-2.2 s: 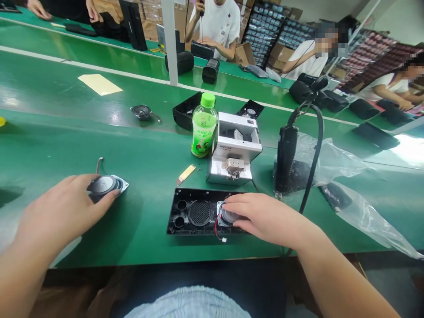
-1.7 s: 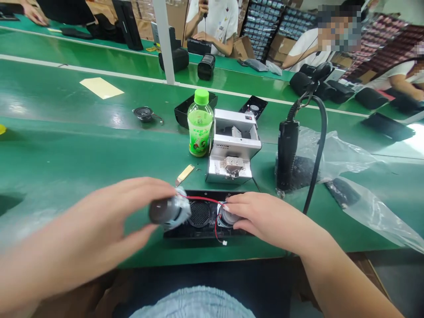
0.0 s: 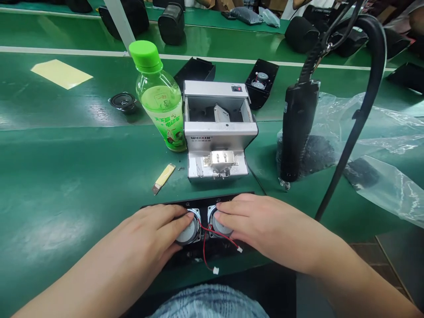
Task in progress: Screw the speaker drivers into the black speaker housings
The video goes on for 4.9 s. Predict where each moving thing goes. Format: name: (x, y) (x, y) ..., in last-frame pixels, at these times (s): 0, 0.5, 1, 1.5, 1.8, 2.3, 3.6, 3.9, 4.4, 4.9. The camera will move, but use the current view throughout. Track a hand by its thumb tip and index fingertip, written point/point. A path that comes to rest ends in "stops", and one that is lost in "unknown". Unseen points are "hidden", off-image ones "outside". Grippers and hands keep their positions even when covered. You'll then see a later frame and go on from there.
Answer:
round silver speaker driver with red wire: (221, 221) (220, 221) (220, 221) (221, 221) (220, 222) (206, 219) stops
black rectangular speaker housing: (199, 228) (199, 229) (200, 229) (200, 228) (199, 229) (177, 230) stops
black corded electric screwdriver: (297, 133) (297, 133) (297, 133) (297, 133) (297, 133) (291, 124) hidden hidden hidden (336, 153)
right hand: (233, 234)/(217, 228) (234, 234)/(219, 227) (232, 235)/(218, 225) (231, 232)/(217, 222) (234, 235)/(220, 224) (284, 150)/(302, 123) unknown

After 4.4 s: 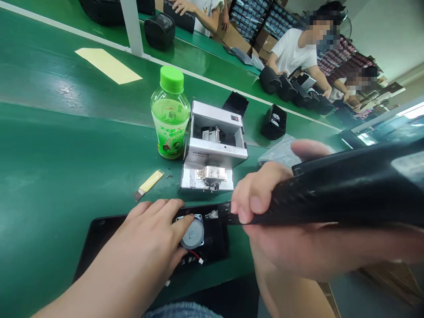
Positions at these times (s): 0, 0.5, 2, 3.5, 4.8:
black corded electric screwdriver: (335, 192) (307, 189) hidden (297, 253) hidden
left hand: (178, 238)/(190, 224) (177, 236)/(190, 222) (176, 239)/(193, 221) (182, 241)/(194, 225) (185, 248)/(194, 227)

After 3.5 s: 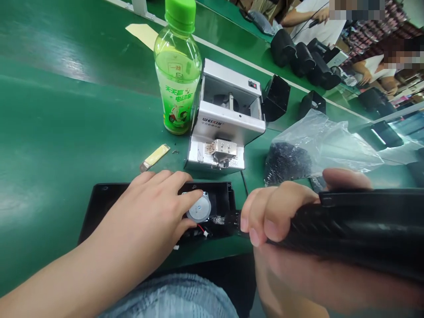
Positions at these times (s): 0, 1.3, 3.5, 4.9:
round silver speaker driver with red wire: (199, 208) (201, 210) (209, 217) (209, 218)
black rectangular speaker housing: (160, 213) (160, 213) (174, 225) (182, 222)
left hand: (186, 215)/(198, 200) (189, 222)/(198, 203) (201, 260)/(209, 238) (199, 265)/(209, 243)

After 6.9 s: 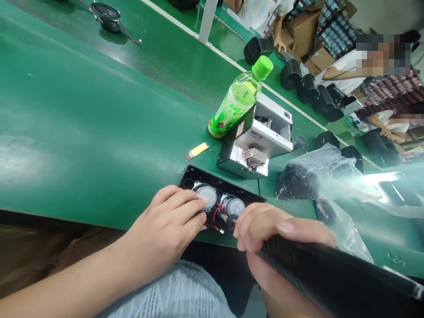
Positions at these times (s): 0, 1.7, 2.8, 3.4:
black corded electric screwdriver: (325, 269) (394, 158) (344, 143) (323, 133)
left hand: (204, 219)/(204, 221) (211, 192)/(213, 193) (200, 199)/(208, 196) (199, 201)/(209, 197)

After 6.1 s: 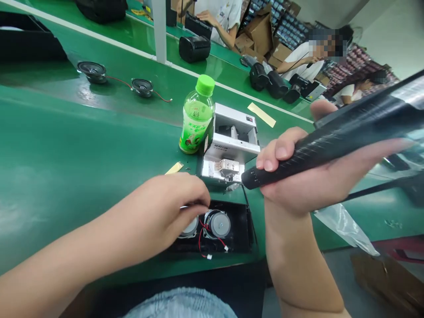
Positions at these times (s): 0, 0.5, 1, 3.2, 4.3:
black corded electric screwdriver: (338, 137) (421, 70) outside hidden (342, 175)
left hand: (202, 205)/(203, 215) (232, 134)/(238, 128) (233, 139)/(231, 144) (184, 226)/(184, 230) (184, 225)/(195, 221)

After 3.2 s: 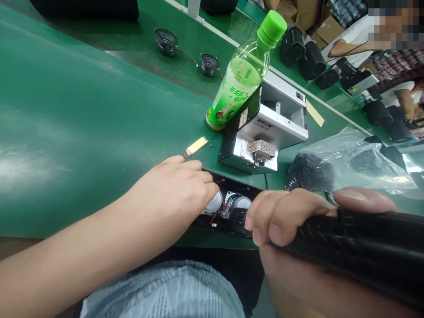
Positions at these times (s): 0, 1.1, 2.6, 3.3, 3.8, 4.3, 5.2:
round silver speaker driver with red wire: (212, 200) (209, 198) (224, 203) stops
black rectangular speaker housing: (220, 205) (220, 205) (236, 211) (242, 211) (242, 211) (242, 211) (234, 209)
left hand: (204, 201)/(205, 205) (205, 200)/(217, 198) (225, 229)/(226, 225) (227, 200)/(233, 203) (221, 198)/(231, 211) (213, 208)/(221, 184) (220, 230)/(228, 224)

